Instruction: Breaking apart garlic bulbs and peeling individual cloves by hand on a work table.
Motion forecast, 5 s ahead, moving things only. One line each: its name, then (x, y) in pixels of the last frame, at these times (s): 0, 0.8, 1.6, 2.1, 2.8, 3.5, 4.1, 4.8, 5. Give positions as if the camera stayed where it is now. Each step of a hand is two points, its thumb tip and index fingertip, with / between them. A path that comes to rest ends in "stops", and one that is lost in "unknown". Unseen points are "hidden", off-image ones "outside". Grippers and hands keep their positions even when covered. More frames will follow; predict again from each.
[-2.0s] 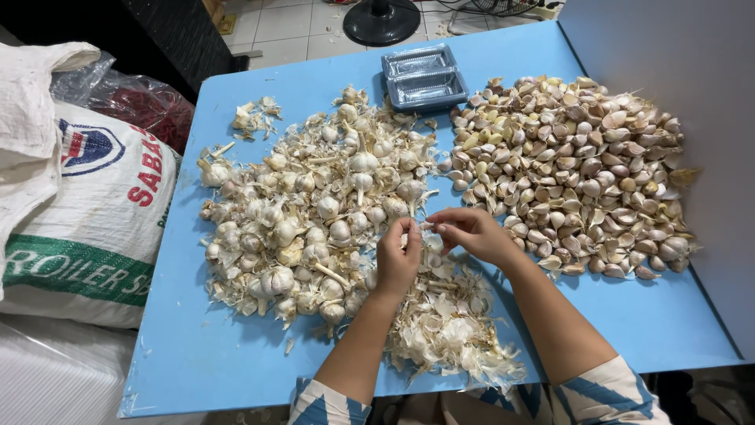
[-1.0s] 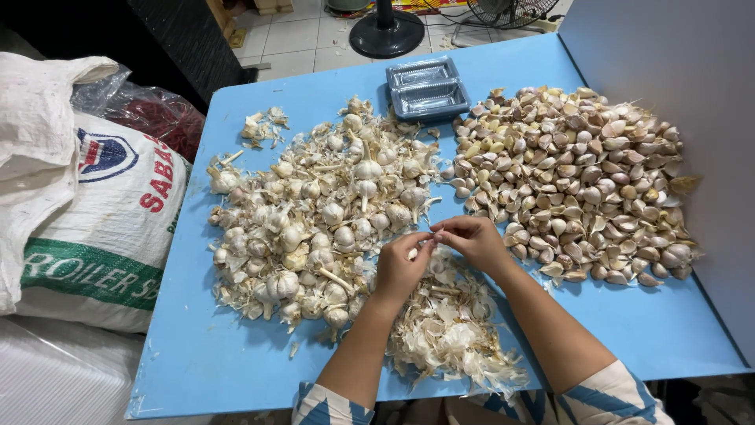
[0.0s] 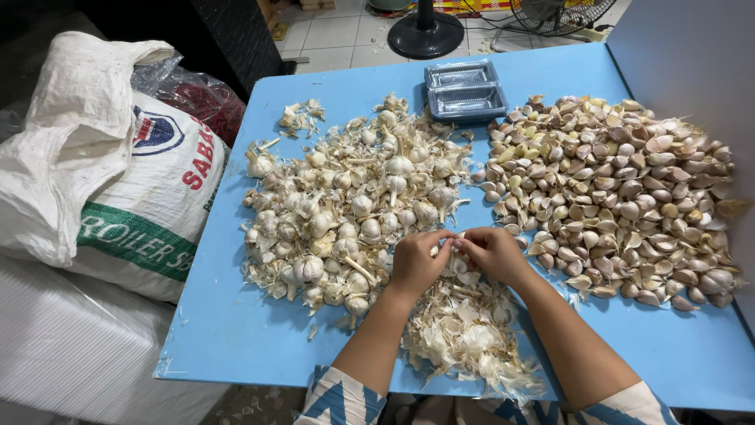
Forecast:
left hand: (453, 241)/(454, 237) (447, 246)/(446, 244) (455, 238)/(462, 224) (458, 239)/(464, 232) (463, 242)/(465, 233) (465, 245)/(466, 237) (462, 243)/(463, 233) (464, 244)/(463, 235) (453, 235)/(456, 226)
right hand: (453, 244)/(456, 255) (460, 246)/(454, 243) (469, 225)/(468, 247) (467, 244)/(466, 249) (466, 235)/(468, 236) (469, 242)/(470, 239) (469, 234)/(465, 232) (469, 248)/(477, 246) (466, 240)/(470, 228)

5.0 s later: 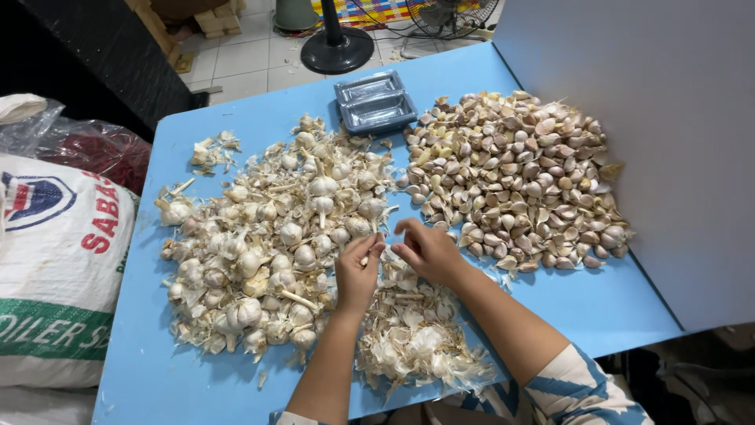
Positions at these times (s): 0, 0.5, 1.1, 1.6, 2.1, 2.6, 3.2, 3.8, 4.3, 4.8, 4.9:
small pale garlic clove: (365, 260) (376, 260) (375, 247) (383, 242) (380, 238) (387, 244) (382, 240) (380, 239) (390, 242) stops
left hand: (382, 243)/(384, 234) (400, 252)/(390, 244) (378, 248)/(362, 220) (379, 244)/(379, 217) (382, 241)/(382, 223) (392, 250)/(389, 231) (378, 240)/(382, 232) (381, 244)/(383, 220) (391, 249)/(387, 225) stops
right hand: (396, 245)/(397, 233) (475, 165)/(470, 167) (385, 254)/(374, 233) (391, 249)/(384, 237) (390, 243)/(388, 235) (395, 238)/(394, 239) (395, 238)/(390, 232) (397, 234)/(394, 231) (395, 238)/(395, 238) (397, 244)/(398, 245) (396, 247)/(396, 248)

